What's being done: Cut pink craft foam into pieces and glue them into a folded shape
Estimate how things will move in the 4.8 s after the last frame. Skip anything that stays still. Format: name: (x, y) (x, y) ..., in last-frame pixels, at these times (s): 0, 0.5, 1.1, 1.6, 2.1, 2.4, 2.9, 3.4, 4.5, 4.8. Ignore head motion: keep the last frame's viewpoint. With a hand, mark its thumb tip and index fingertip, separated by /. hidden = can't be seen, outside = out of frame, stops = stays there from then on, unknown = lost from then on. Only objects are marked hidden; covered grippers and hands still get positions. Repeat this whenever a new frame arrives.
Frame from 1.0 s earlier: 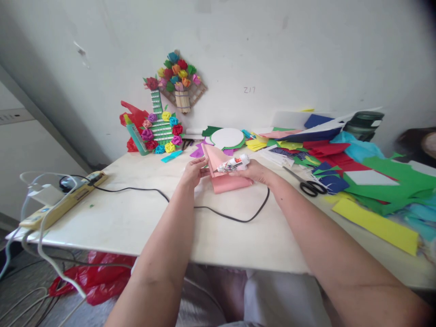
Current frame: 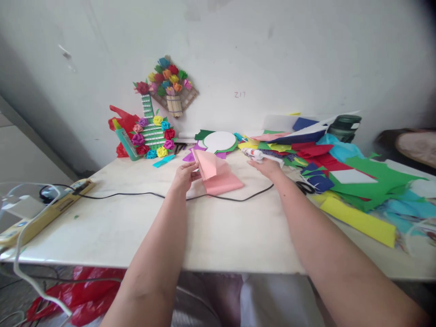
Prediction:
folded pink foam piece: (207, 164) (212, 166) (218, 169) (224, 177) (224, 178) (224, 178) (224, 175) (226, 175) (224, 175) (223, 172)
white hot glue gun: (255, 155) (252, 167) (244, 167) stops
left hand: (200, 164)/(200, 164) (204, 167)/(204, 166) (210, 169)/(211, 169) (219, 174)/(220, 176) (221, 176)/(222, 177) (220, 176)/(222, 176) (222, 172)/(225, 169) (222, 171)/(221, 165) (219, 170)/(210, 177) (210, 162)/(209, 170)
right hand: (249, 162)/(252, 158) (255, 168)/(255, 164) (244, 159)/(244, 154) (226, 166)/(228, 168) (230, 168)/(234, 167) (228, 166)/(232, 167) (230, 161)/(233, 163) (230, 155)/(230, 161) (231, 158)/(234, 161) (233, 156)/(235, 158)

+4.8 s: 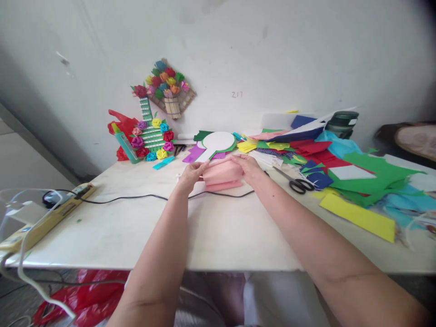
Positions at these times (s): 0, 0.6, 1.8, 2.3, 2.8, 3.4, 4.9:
folded pink foam piece: (221, 172) (221, 171) (220, 174) (219, 177) (219, 174) (218, 181) (219, 180)
left hand: (208, 162)/(208, 170) (210, 165)/(207, 170) (211, 168)/(211, 169) (216, 170)/(212, 172) (214, 167)/(209, 173) (219, 173)/(215, 176) (220, 174)/(213, 176)
right hand: (231, 156)/(234, 158) (230, 156)/(232, 159) (225, 163)/(227, 164) (222, 168)/(222, 167) (231, 155)/(227, 161) (222, 165)/(222, 168) (220, 169)/(228, 173)

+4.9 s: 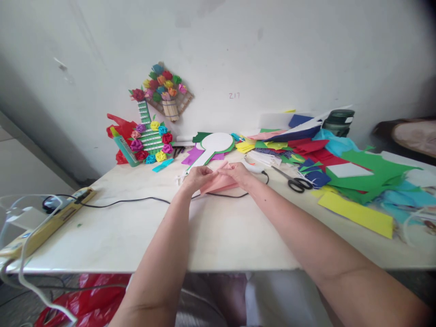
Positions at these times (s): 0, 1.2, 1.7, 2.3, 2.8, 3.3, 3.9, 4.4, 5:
folded pink foam piece: (218, 181) (221, 178) (219, 178) (215, 170) (205, 169) (210, 166) (212, 166) (212, 170) (212, 171)
left hand: (219, 175)/(212, 178) (214, 177)/(205, 185) (209, 168)/(206, 179) (206, 167)/(200, 175) (192, 163)/(190, 168) (200, 165)/(200, 166) (209, 167)/(208, 168) (210, 172)/(206, 171) (210, 172)/(207, 173)
right hand: (218, 170)/(227, 174) (223, 165)/(227, 169) (225, 166)/(228, 168) (227, 160)/(225, 159) (230, 175)/(226, 174) (229, 167)/(228, 165) (221, 178)/(214, 169) (223, 175)/(219, 173) (225, 175)/(221, 176)

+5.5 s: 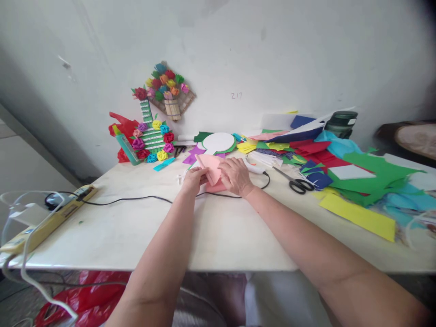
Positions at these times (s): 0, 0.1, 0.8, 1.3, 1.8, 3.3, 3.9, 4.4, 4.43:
left hand: (209, 169)/(206, 171) (208, 168)/(206, 169) (205, 165)/(205, 166) (214, 169)/(212, 171) (214, 167)/(212, 171) (207, 164)/(207, 169) (207, 164)/(207, 167) (200, 162)/(201, 165) (199, 161)/(200, 165)
right hand: (221, 175)/(218, 170) (219, 174)/(219, 175) (208, 174)/(209, 184) (213, 171)/(214, 174) stops

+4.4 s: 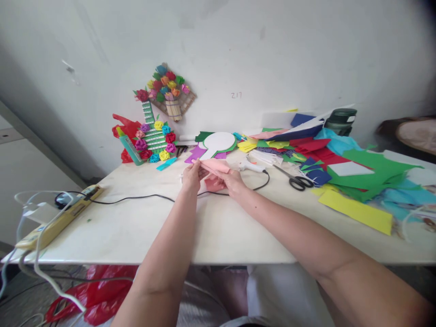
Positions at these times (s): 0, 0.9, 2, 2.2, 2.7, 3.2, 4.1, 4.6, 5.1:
folded pink foam piece: (216, 166) (213, 163) (221, 165) (218, 165) (217, 166) (216, 165) (214, 164) (210, 164) (206, 165)
black-handled scissors: (295, 179) (295, 179) (295, 179) (295, 179) (307, 172) (305, 158) (252, 156) (225, 173) (225, 163)
left hand: (201, 160)/(202, 164) (210, 162)/(208, 167) (220, 164)/(217, 168) (217, 164)/(213, 168) (216, 164)/(212, 168) (215, 164)/(212, 168) (212, 163)/(210, 168) (208, 164)/(206, 167) (204, 165)/(204, 165)
right hand: (213, 171)/(214, 174) (211, 170)/(213, 178) (276, 169)/(277, 164) (274, 169)/(276, 164) (274, 162)/(275, 158) (283, 143)/(282, 136) (242, 146)/(238, 144) (221, 175)/(222, 178) (225, 159)/(224, 166)

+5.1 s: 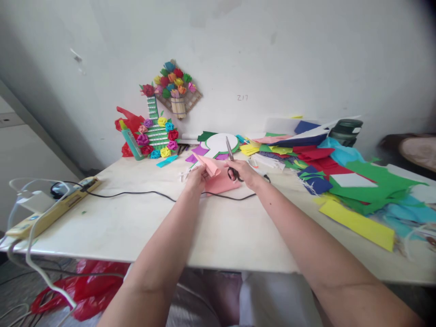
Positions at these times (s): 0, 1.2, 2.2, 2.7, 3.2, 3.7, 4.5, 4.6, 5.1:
black-handled scissors: (232, 164) (233, 170) (230, 169) (233, 175) (232, 173) (231, 176) (231, 176) (231, 176) (236, 177)
right hand: (228, 161)/(226, 168) (227, 170)/(230, 172) (226, 169)/(228, 171) (229, 172)/(233, 178) (231, 172)/(234, 178) (228, 177)/(233, 181) (228, 177)/(234, 181) (229, 177)/(234, 182) (234, 177)/(238, 183)

